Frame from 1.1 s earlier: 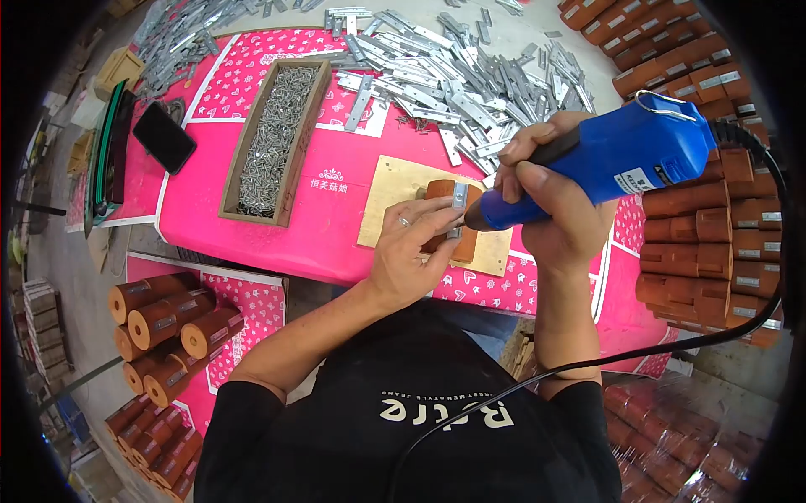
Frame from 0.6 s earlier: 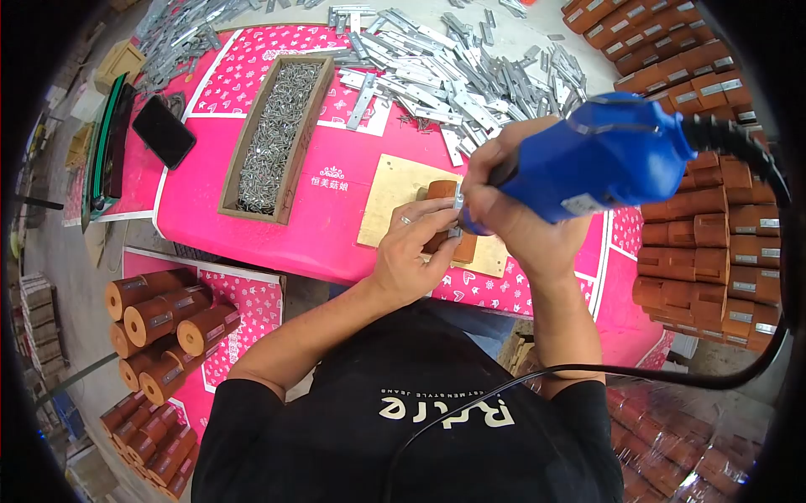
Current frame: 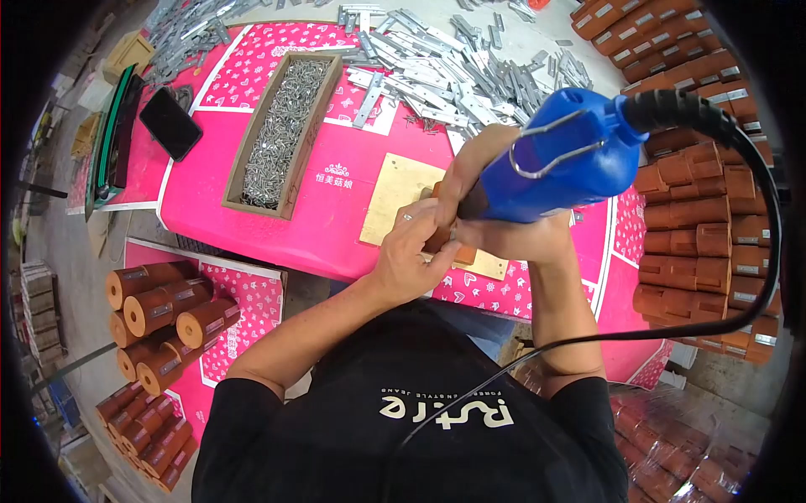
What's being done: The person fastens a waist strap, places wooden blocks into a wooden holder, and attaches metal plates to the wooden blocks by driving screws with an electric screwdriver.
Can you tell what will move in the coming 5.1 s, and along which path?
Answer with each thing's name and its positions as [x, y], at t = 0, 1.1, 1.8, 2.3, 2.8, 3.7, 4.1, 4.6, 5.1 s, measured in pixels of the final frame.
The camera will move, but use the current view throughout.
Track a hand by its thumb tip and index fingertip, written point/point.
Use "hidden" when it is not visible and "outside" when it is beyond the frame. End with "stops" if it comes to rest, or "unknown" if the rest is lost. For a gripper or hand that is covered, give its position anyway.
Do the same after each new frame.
blue electric screwdriver: [554, 163] [606, 264] [605, 255] [604, 262] [604, 263] [596, 251] [625, 236] [628, 169] [626, 158]
brown cylindrical wooden block: [453, 233] [478, 221] [461, 220] stops
silver metal plate: hidden hidden hidden [472, 164] [464, 211] stops
small metal screw: hidden hidden hidden hidden hidden hidden hidden [442, 190] [462, 202]
left hand: [456, 252]/[451, 208] [462, 253]/[499, 211] [458, 121]/[462, 110] [487, 161]/[483, 148] [472, 199]/[469, 173] [437, 126]/[438, 120] [413, 142]/[407, 136] [437, 177]/[440, 177] [458, 206]/[451, 201]
right hand: [456, 226]/[474, 177] [566, 259]/[586, 235] [567, 245]/[583, 227] [568, 248]/[585, 231] [566, 251]/[584, 234] [556, 241]/[576, 222] [619, 233]/[627, 206] [640, 162]/[642, 131] [628, 146]/[625, 112]

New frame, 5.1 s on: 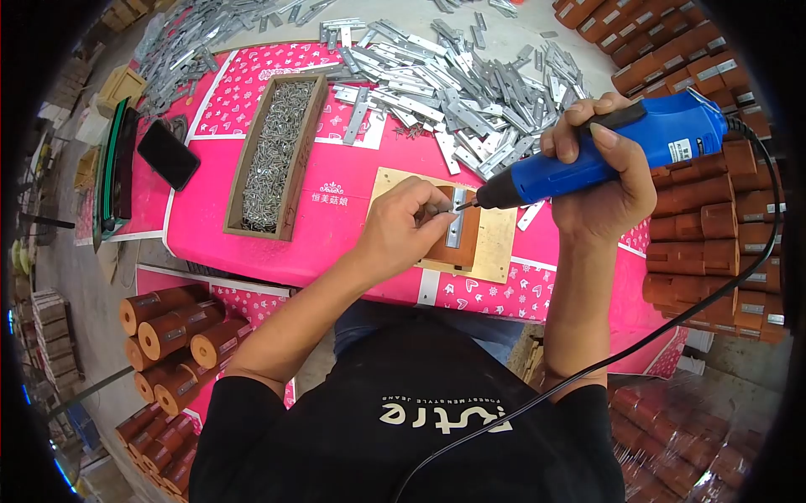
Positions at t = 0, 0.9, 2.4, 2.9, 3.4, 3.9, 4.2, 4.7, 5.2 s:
blue electric screwdriver: [607, 151] [583, 119] [529, 122] [593, 155] [612, 163] [594, 151] [569, 141] [536, 138] [513, 145]
left hand: [447, 216]/[440, 211] [458, 211]/[455, 202] [462, 217]/[452, 193] [430, 224]/[441, 187] [444, 230]/[458, 187] [454, 240]/[461, 196] [463, 256]/[456, 197] [463, 257]/[450, 199] [458, 258]/[452, 215]
right hand: [607, 139]/[601, 102] [514, 136]/[522, 80] [472, 173]/[463, 124] [580, 164]/[574, 108] [591, 174]/[595, 117] [513, 193]/[516, 126] [468, 203]/[471, 128] [444, 203]/[451, 141] [427, 210]/[432, 169]

